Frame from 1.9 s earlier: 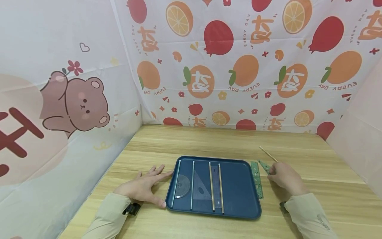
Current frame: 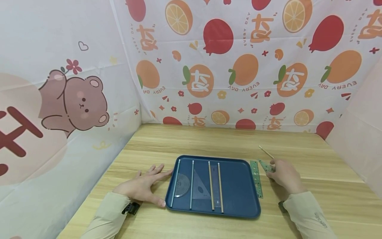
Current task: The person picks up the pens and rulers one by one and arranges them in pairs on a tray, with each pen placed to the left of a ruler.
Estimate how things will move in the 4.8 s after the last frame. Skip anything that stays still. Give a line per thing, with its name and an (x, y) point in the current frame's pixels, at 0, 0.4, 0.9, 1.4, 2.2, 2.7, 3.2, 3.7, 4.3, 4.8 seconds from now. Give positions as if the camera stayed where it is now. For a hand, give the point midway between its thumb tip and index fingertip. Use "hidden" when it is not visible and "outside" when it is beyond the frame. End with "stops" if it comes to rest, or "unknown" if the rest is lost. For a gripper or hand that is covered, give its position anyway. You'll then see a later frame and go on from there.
green transparent triangle ruler: (265, 167) (266, 166) (266, 168) (266, 168) (266, 168) (267, 166) (266, 165) (264, 159) (255, 164) (246, 169)
right hand: (260, 170) (260, 170) (258, 169) (261, 168) (261, 165) (261, 164) (260, 161) (258, 159) (248, 161) (237, 166)

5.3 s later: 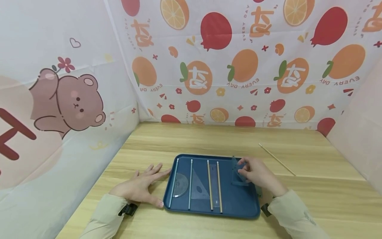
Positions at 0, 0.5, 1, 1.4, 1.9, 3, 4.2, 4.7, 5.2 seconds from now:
green transparent triangle ruler: (238, 175) (235, 179) (230, 183) (228, 185) (225, 184) (224, 186) (227, 186) stops
right hand: (229, 171) (226, 174) (221, 178) (219, 180) (217, 180) (216, 180) (208, 178) (213, 173) (225, 166)

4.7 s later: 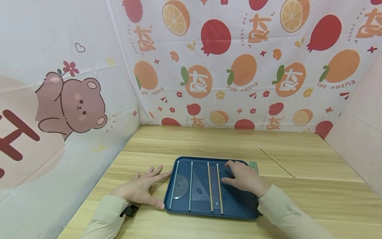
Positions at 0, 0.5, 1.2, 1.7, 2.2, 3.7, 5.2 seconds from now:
right hand: (214, 175) (225, 168) (237, 161) (249, 157) (260, 157) (266, 161) (265, 169)

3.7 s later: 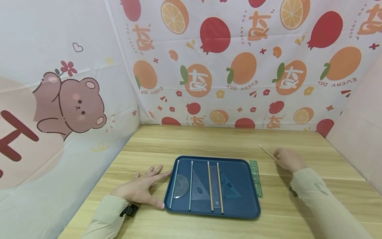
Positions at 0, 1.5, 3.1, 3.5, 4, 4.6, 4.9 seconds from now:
light wooden pencil: (273, 157) (272, 160) (258, 165) (254, 168) (250, 173) (245, 180) (243, 183)
right hand: (267, 160) (266, 168) (247, 163) (244, 166) (238, 170) (232, 176) (230, 178)

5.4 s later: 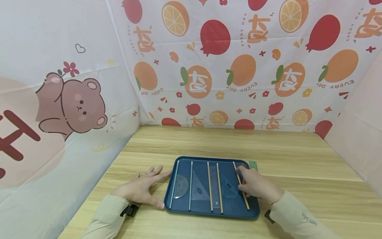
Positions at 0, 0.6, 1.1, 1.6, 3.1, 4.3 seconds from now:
green straight ruler: (253, 165) (253, 165) (253, 165) (253, 165) (255, 179) (257, 179)
right hand: (228, 180) (226, 180) (225, 180) (228, 179) (245, 167) (244, 168)

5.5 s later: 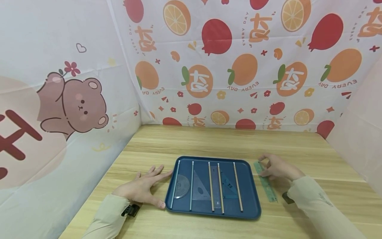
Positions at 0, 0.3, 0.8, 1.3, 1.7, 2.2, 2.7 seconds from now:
green straight ruler: (265, 181) (268, 182) (269, 181) (266, 179) (262, 178) (255, 178) (249, 183)
right hand: (251, 168) (254, 166) (255, 164) (251, 163) (246, 162) (240, 162) (235, 164)

